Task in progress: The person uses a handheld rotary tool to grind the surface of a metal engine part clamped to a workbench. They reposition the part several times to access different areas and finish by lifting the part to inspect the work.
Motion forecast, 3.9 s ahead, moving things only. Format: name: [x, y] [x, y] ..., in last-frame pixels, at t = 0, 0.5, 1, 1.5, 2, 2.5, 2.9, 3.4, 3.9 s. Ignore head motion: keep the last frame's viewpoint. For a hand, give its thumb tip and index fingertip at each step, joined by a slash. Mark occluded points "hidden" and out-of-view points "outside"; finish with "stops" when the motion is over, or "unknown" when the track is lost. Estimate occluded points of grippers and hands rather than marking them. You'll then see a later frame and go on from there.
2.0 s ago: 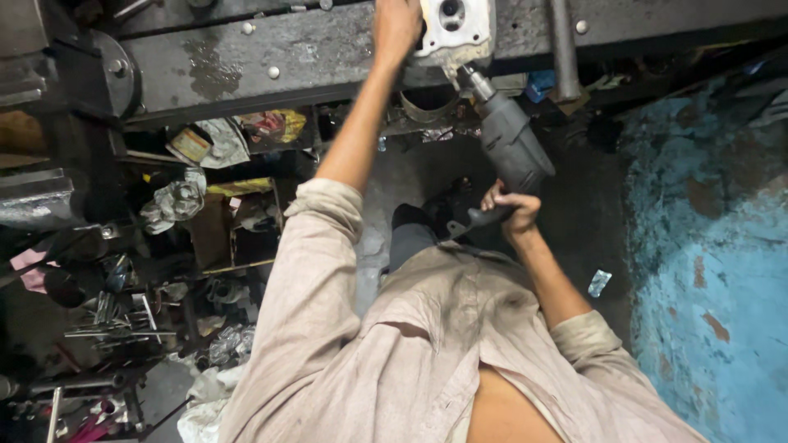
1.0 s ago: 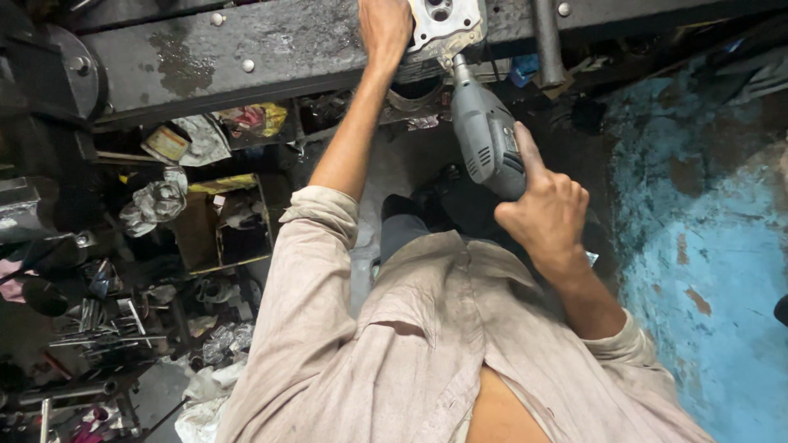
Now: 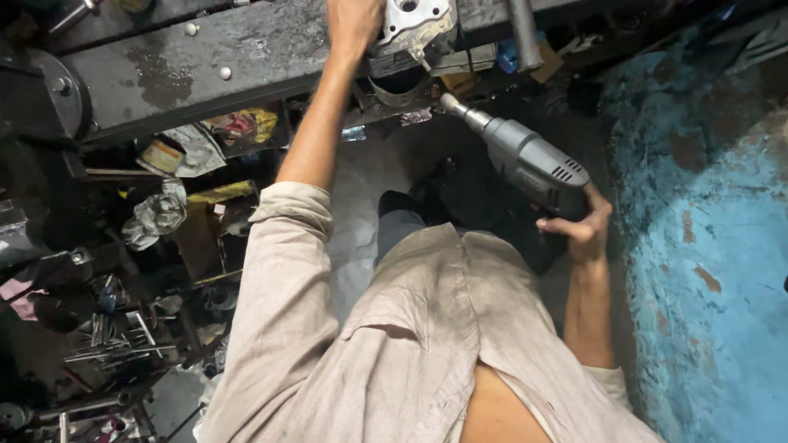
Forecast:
gray electric drill: [532, 162] [480, 126] [469, 116] [540, 131] [501, 116] [480, 125] [494, 123] [487, 117] [478, 122]
aluminum engine cylinder head: [421, 11] [421, 10] [426, 12] [430, 13] outside outside outside outside outside
right hand: [545, 221]/[553, 178] [503, 184]/[513, 120] [514, 180]/[496, 93] [546, 198]/[563, 155] [489, 168]/[491, 160] [459, 156]/[460, 145] [495, 151]/[504, 134] [483, 129]/[496, 106] [480, 142]/[493, 116]

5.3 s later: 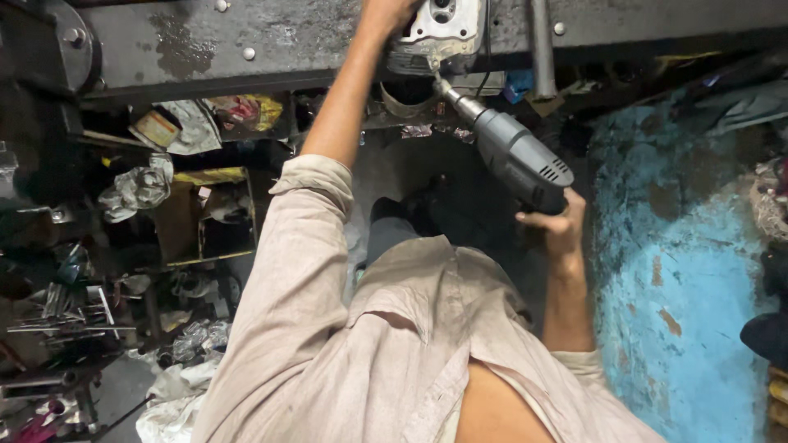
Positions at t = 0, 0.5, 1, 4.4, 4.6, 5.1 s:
gray electric drill: [517, 158] [495, 140] [523, 162] [563, 103] [566, 83] outside
aluminum engine cylinder head: hidden [445, 24] [447, 23] [434, 17] outside outside
right hand: [523, 216]/[531, 189] [500, 196]/[524, 140] [515, 211]/[533, 184] [548, 171]/[553, 163] [549, 149]/[574, 119] [511, 24]/outside

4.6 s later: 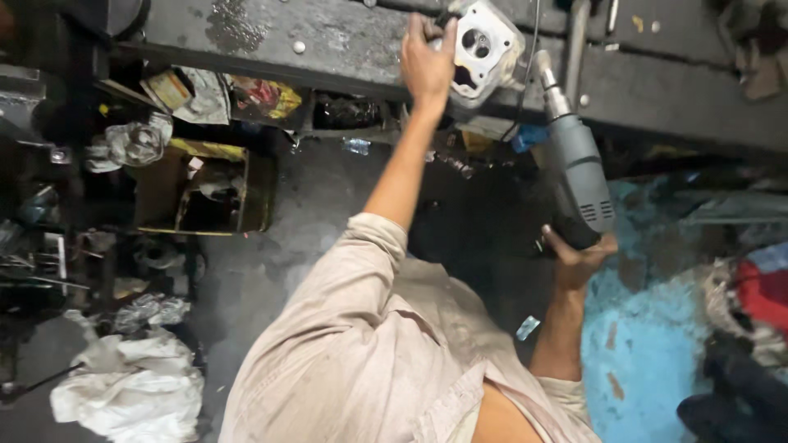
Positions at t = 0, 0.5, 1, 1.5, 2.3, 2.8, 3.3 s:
gray electric drill: [575, 172] [506, 42] [563, 73] outside [601, 136] [590, 171] [527, 164]
aluminum engine cylinder head: [478, 52] [473, 51] [471, 36] [467, 39] [492, 28] [471, 2] [463, 10]
left hand: [454, 25]/[435, 33] [454, 112]/[433, 73] [416, 107]/[395, 68] [440, 93]/[431, 36] outside [433, 4]/outside outside
right hand: [545, 227]/[574, 207] [537, 101]/[536, 40] [590, 121]/[606, 57] outside [576, 188]/[607, 163] [554, 218]/[576, 200] [517, 211]/[538, 188]

